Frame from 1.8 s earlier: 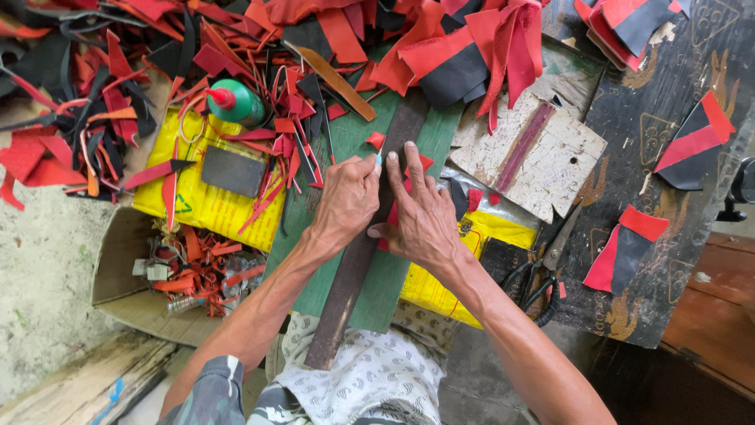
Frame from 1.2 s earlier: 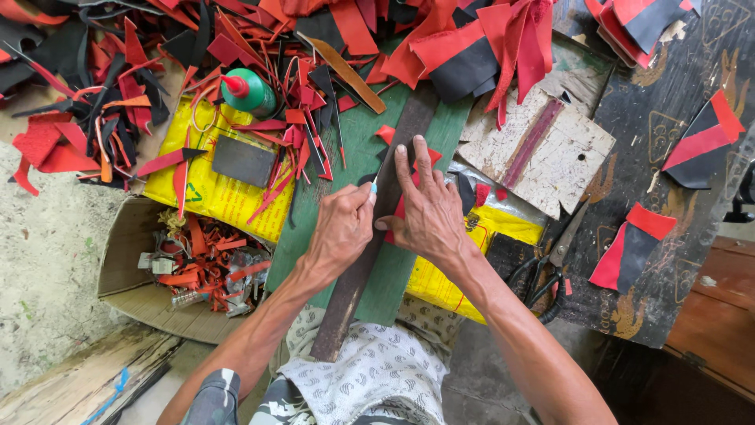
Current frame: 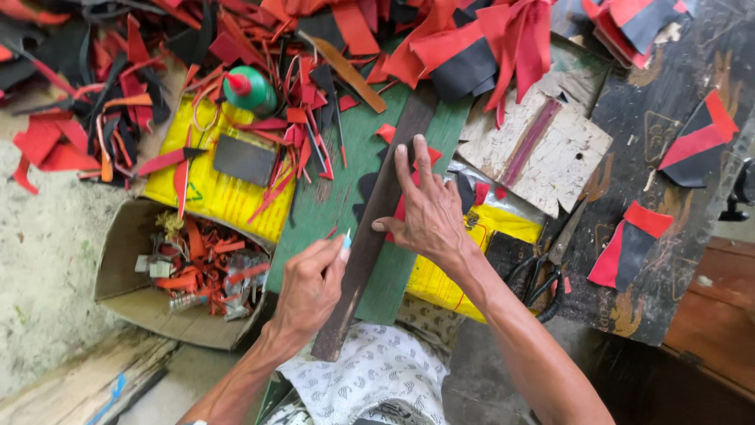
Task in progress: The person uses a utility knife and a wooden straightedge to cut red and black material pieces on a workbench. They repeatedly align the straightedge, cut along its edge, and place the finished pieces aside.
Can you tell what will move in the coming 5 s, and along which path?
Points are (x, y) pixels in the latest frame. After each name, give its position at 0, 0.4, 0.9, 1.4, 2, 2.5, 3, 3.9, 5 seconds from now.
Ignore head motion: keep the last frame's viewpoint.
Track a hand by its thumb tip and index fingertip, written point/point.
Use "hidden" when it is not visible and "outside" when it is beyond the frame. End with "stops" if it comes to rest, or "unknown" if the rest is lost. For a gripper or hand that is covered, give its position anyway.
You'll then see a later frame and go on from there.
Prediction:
light blue utility knife: (347, 241) (384, 151) (382, 155) (368, 190) (349, 244) (381, 151) (383, 152) (361, 212) (292, 123)
red and black leather piece: (415, 172) (418, 170) (419, 171) (415, 171) (416, 171) (418, 170) (418, 170) (416, 170) (408, 188)
left hand: (346, 248)/(348, 234) (385, 154)/(386, 145) (381, 158)/(376, 164) (367, 199)/(365, 200) (346, 255)/(348, 238) (382, 159)/(384, 147) (385, 156)/(381, 164) (359, 218)/(360, 217) (313, 122)/(300, 128)
right hand: (380, 232)/(404, 147) (379, 232)/(399, 148) (377, 233)/(396, 148) (378, 230)/(396, 146) (381, 227)/(400, 144) (381, 230)/(398, 146) (377, 230)/(396, 146) (380, 228)/(399, 143) (380, 217)/(406, 135)

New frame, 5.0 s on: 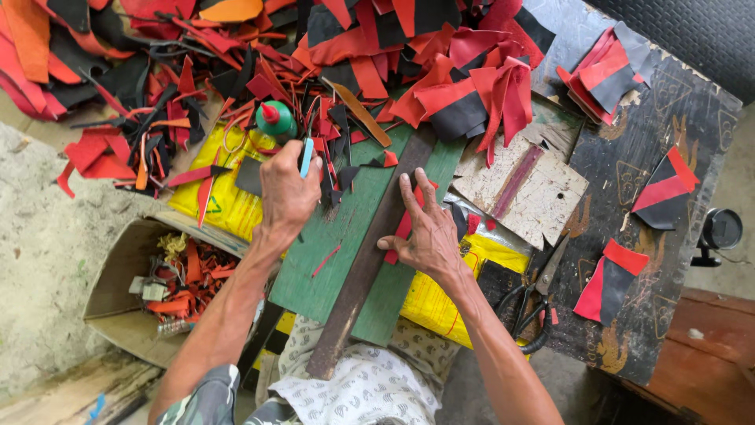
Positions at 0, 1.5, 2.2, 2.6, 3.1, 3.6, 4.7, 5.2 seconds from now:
light blue utility knife: (307, 157) (367, 166) (302, 307) (267, 299) (250, 256) (245, 204) (277, 215) (284, 220)
red and black leather piece: (408, 217) (408, 219) (404, 221) (464, 198) (678, 203) (667, 193) stops
green bottle with red nozzle: (276, 119) (276, 119) (276, 119) (276, 119) (276, 119) (276, 119) (319, 183) (318, 181)
left hand: (325, 157)/(313, 162) (376, 175)/(365, 165) (322, 313)/(303, 305) (289, 319)/(271, 311) (262, 261)/(260, 261) (246, 221)/(242, 207) (275, 211)/(282, 235) (271, 211)/(278, 235)
right hand: (379, 248)/(407, 175) (378, 251)/(409, 178) (417, 187)/(425, 183) (490, 179)/(495, 174) (734, 176)/(751, 174) (388, 225)/(387, 211) (351, 197)/(321, 165) (357, 193)/(320, 164)

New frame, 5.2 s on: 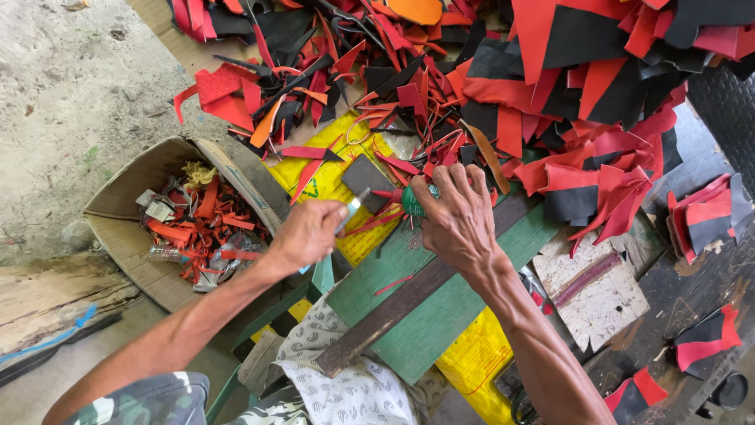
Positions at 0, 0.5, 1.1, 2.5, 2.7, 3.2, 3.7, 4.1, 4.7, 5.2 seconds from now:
light blue utility knife: (349, 211) (338, 193) (346, 210) (341, 181) (342, 186) (330, 228) (330, 230) (327, 210) (314, 185) (307, 289)
green bottle with red nozzle: (419, 201) (431, 137) (415, 123) stops
red and black leather piece: (566, 35) (566, 35) (566, 35) (566, 35) (566, 35) (542, 178) (481, 236) stops
left hand: (342, 198)/(337, 223) (341, 197)/(334, 221) (343, 200)/(337, 223) (333, 199)/(338, 190) (332, 201)/(335, 190) (336, 218)/(342, 227) (336, 217)/(338, 231) (332, 203)/(332, 220) (315, 193)/(316, 204) (332, 297)/(310, 296)
right hand: (433, 219)/(416, 179) (413, 156)/(436, 126) (400, 139)/(431, 91) (411, 151)/(447, 93) (460, 129)/(487, 100) (538, 219)/(532, 219) (449, 280)/(457, 273) (381, 216)/(385, 211) (388, 217)/(391, 212) (524, 251)/(534, 251)

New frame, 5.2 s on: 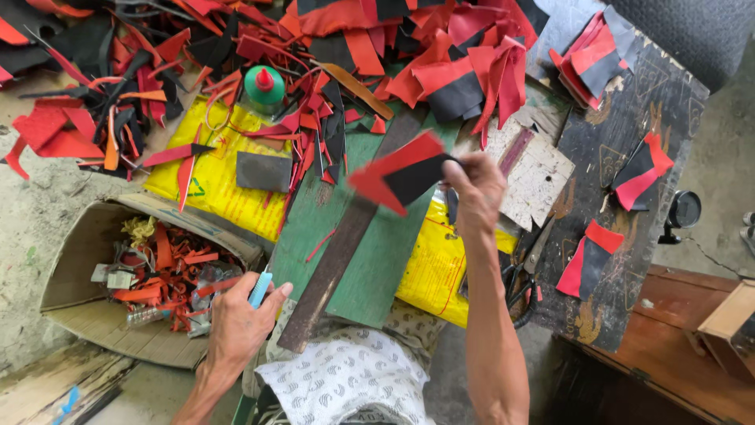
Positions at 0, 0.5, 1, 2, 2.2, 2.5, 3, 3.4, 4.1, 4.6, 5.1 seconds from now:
light blue utility knife: (260, 289) (276, 295) (227, 266) (251, 264) (252, 265) (252, 264) (253, 263) (254, 261) (261, 269) (354, 194) (410, 161)
dark wooden straightedge: (350, 231) (357, 231) (330, 212) (340, 216) (338, 215) (339, 214) (337, 214) (337, 213) (349, 210) (398, 206) (398, 206)
red and black leather piece: (401, 174) (401, 186) (411, 205) (401, 208) (423, 194) (409, 195) (409, 194) (422, 219) (405, 200) (400, 203) (439, 167)
left hand: (287, 287)/(267, 295) (302, 302)/(280, 304) (256, 273)/(241, 266) (274, 273)/(269, 274) (275, 273)/(269, 275) (274, 274)/(268, 276) (275, 273)/(269, 275) (276, 272)/(271, 273) (277, 271)/(256, 279) (381, 213)/(357, 187) (431, 182)/(414, 183)
right hand: (446, 167)/(456, 163) (424, 234)/(439, 219) (432, 232)/(429, 221) (421, 201)/(432, 177) (454, 204)/(454, 199) (425, 250)/(425, 245) (424, 224)/(438, 205) (453, 214)/(443, 197) (434, 223)/(448, 207) (486, 218)/(490, 209) (518, 236)/(528, 224)

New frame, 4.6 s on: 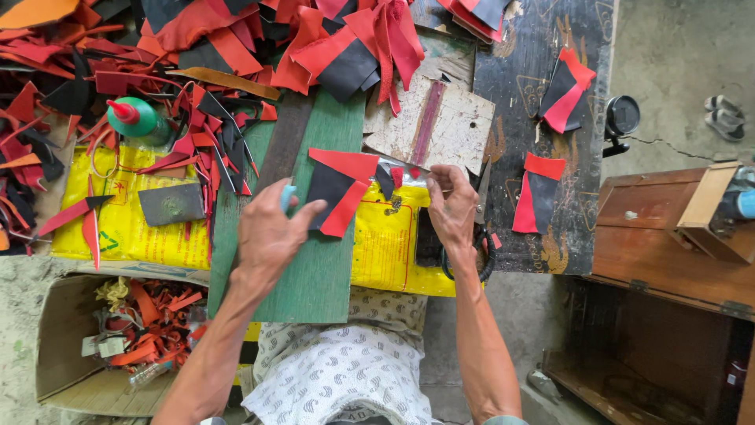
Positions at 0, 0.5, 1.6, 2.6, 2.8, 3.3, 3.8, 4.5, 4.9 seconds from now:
light blue utility knife: (288, 197) (328, 148) (417, 138) (419, 135) (421, 133) (418, 121) (411, 130) (427, 136) (425, 135)
red and black leather piece: (340, 191) (363, 145) (446, 150) (447, 147) (448, 146) (444, 139) (438, 148) (452, 151) (452, 151)
left hand: (320, 208)/(290, 189) (356, 163)/(341, 168) (436, 153)/(423, 152) (438, 152)/(421, 152) (440, 149)/(423, 151) (430, 137)/(419, 138) (424, 142)/(413, 142) (438, 149)/(429, 147) (437, 150)/(427, 146)
right hand: (432, 181)/(433, 170) (468, 189)/(473, 175) (465, 190)/(470, 176) (470, 186)/(468, 175) (469, 187)/(469, 174) stops

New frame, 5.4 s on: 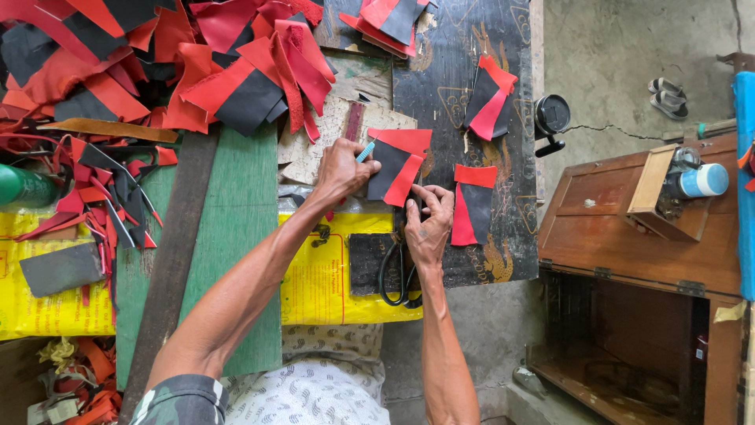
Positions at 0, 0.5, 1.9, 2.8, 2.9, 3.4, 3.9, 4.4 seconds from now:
light blue utility knife: (365, 152) (360, 150) (338, 142) (325, 208) (317, 196) (292, 224) (188, 277) (194, 287)
red and black leather piece: (396, 165) (397, 165) (379, 150) (377, 155) (378, 155) (381, 155) (387, 154) (456, 24)
small red leather scrap: hidden (329, 212) (329, 212) (316, 258) (318, 265) stops
left hand: (378, 165)/(369, 165) (378, 168)/(367, 162) (360, 148)/(351, 158) (330, 209)/(333, 217) (326, 202)/(330, 205) (308, 224)/(314, 223) (211, 267)/(220, 260) (217, 281)/(223, 274)
right hand: (411, 200)/(413, 186) (408, 200)/(413, 185) (388, 183)/(384, 175) (380, 198)/(383, 178) (380, 198)/(385, 174) (389, 188)/(400, 162) (387, 170)/(420, 147) (461, 43)/(467, 31)

